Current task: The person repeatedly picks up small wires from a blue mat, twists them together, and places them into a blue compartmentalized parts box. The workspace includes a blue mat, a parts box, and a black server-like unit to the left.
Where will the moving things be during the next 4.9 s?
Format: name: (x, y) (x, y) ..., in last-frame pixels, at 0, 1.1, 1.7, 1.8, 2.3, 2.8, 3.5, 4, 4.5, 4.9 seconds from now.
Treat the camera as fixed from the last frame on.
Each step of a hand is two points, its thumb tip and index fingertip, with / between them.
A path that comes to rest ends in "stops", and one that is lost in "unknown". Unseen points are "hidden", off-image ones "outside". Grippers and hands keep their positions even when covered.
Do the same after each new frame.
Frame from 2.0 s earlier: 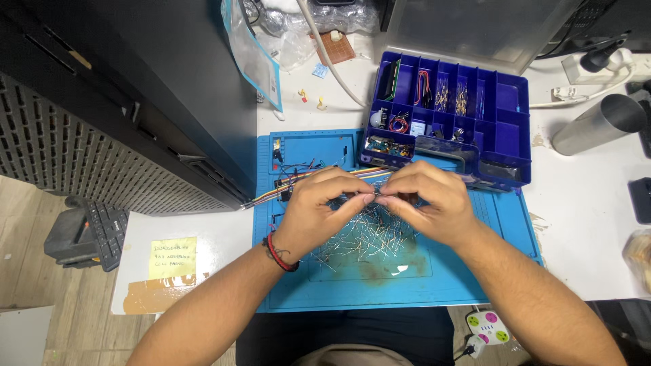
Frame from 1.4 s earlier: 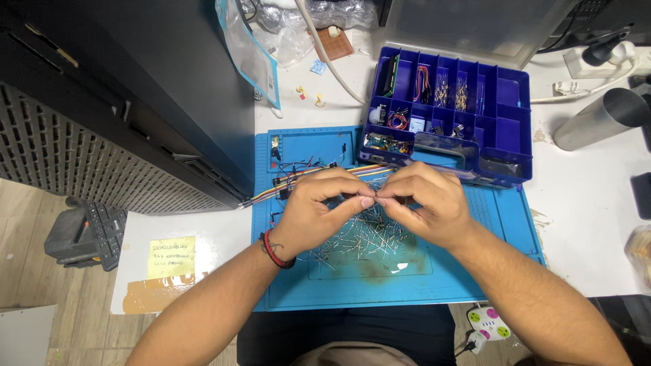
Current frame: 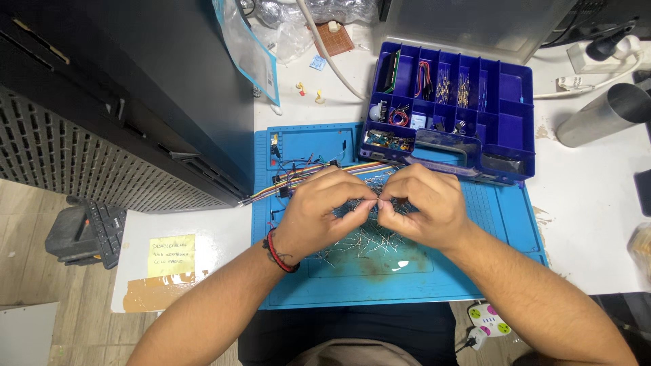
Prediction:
small blue resistor with wire leads: (377, 199) (370, 194) (376, 190) (377, 189) (374, 185) (376, 183) (375, 189) (377, 193) stops
left hand: (373, 199)/(378, 199) (364, 196)/(360, 197) (372, 192)/(374, 185) (370, 191)/(375, 188) (362, 182)/(367, 179) (362, 183)/(365, 179) (368, 190)/(369, 182) (368, 192)/(362, 190) (374, 195)/(368, 184) (372, 194)/(365, 191)
right hand: (375, 194)/(382, 200) (378, 198)/(378, 186) (380, 186)/(381, 187) (380, 185)/(381, 187) (386, 174)/(383, 183) (384, 186)/(387, 176) (377, 188)/(377, 188) (380, 190)/(383, 193) stops

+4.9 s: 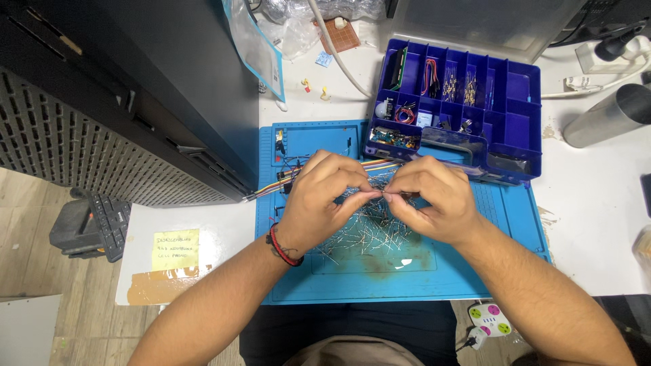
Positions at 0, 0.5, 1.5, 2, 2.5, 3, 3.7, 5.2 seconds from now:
small blue resistor with wire leads: (384, 192) (382, 188) (491, 83) hidden hidden hidden hidden hidden
left hand: (377, 191)/(371, 189) (374, 188)/(377, 186) (370, 178)/(371, 155) (361, 175)/(368, 163) (353, 191)/(354, 191) (359, 200)/(354, 197) (362, 190)/(355, 194) (372, 195)/(371, 193)
right hand: (384, 189)/(387, 191) (385, 186)/(387, 189) (497, 82)/(502, 68) (457, 136)/(480, 148) (397, 174)/(393, 168) (389, 181)/(385, 172) (377, 196)/(371, 184) (387, 191)/(380, 180)

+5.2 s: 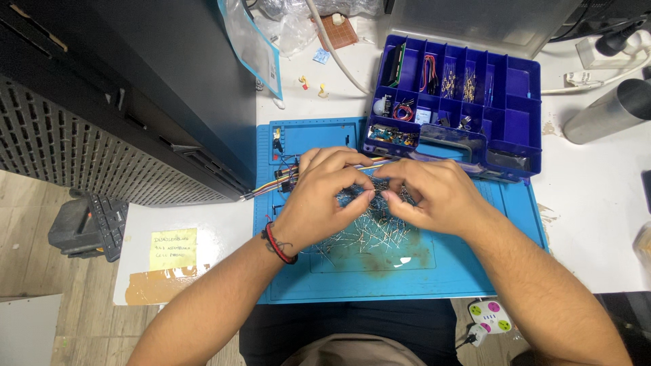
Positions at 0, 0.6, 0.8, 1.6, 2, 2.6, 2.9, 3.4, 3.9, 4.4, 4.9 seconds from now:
left hand: (371, 193)/(370, 191) (376, 204)/(372, 203) (377, 205)/(372, 203) (375, 202)/(372, 200) (379, 200)/(377, 195) (366, 183)/(362, 185) (372, 195)/(368, 195) (372, 200)/(368, 199) (370, 199)/(365, 199) (369, 193)/(364, 190) (371, 189)/(372, 183)
right hand: (386, 189)/(379, 178) (379, 199)/(385, 198) (379, 198)/(384, 198) (385, 196)/(390, 196) (384, 192)/(388, 195) (397, 182)/(401, 185) (383, 191)/(388, 194) (382, 192)/(389, 198) (379, 199)/(385, 202) (379, 194)/(385, 197) (385, 186)/(393, 173)

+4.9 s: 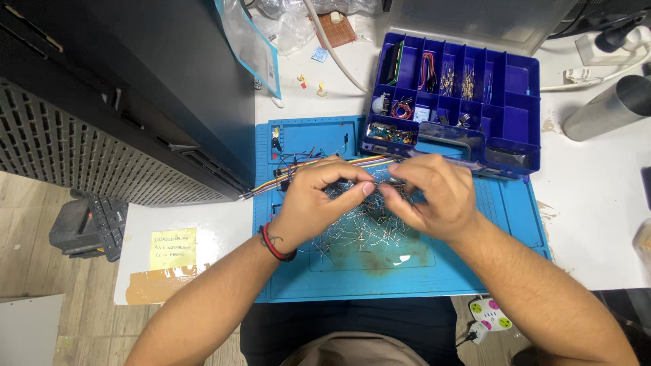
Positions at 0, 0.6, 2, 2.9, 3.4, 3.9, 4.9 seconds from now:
left hand: (369, 187)/(370, 181) (370, 183)/(374, 180) (368, 184)/(371, 180) (369, 182)/(360, 172) (357, 172)/(356, 170) (363, 174)/(366, 169) (366, 180)/(371, 172)
right hand: (384, 184)/(391, 171) (381, 182)/(379, 182) (378, 176)/(372, 175) (334, 226)/(334, 228) (355, 238)/(352, 234) (385, 183)/(386, 169) (378, 172)/(369, 157)

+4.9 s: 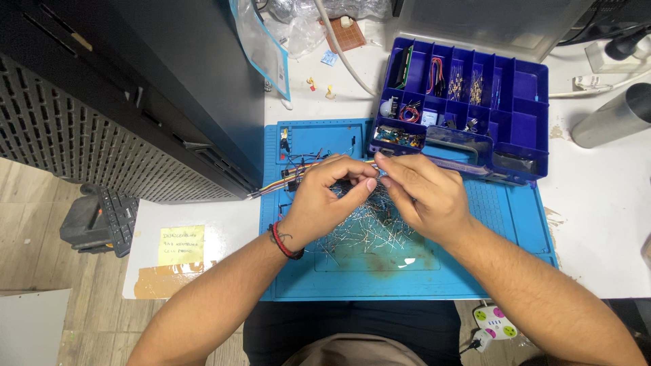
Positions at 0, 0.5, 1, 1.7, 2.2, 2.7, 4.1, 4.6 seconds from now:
small blue resistor with wire leads: (380, 172) (394, 161) (492, 80) hidden hidden hidden hidden hidden
left hand: (372, 181)/(377, 173) (370, 175)/(374, 160) (362, 166)/(369, 156) (341, 157)/(352, 140) (341, 170)/(362, 144) (373, 184)/(376, 175) (374, 178)/(381, 173) (376, 181)/(379, 178)
right hand: (385, 173)/(376, 158) (404, 158)/(396, 157) (504, 82)/(509, 82) (412, 157)/(402, 127) (381, 197)/(383, 193) (381, 179)/(380, 175) (383, 180)/(382, 180) (382, 183)/(382, 184)

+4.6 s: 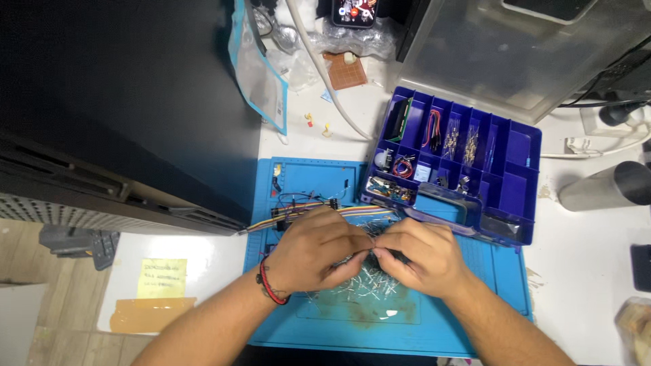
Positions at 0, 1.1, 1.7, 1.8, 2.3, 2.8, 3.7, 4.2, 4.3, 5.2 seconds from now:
small blue resistor with wire leads: (372, 247) (482, 321) (481, 134) (477, 126) hidden hidden hidden hidden hidden hidden
left hand: (369, 252)/(372, 247) outside (376, 308)/(348, 295) (371, 293)/(340, 292) (348, 231)/(354, 228) (337, 227)/(343, 221) (358, 244)/(363, 229) (359, 239)/(366, 234) (357, 238)/(364, 235) (354, 235)/(362, 235)
right hand: (375, 248)/(374, 246) (486, 325)/(488, 330) (488, 147)/(490, 143) (482, 141)/(483, 135) (385, 224)/(402, 233) (357, 259)/(356, 248) (367, 235)/(362, 236) (367, 242)/(363, 242) (365, 243)/(364, 240) (369, 243)/(369, 242)

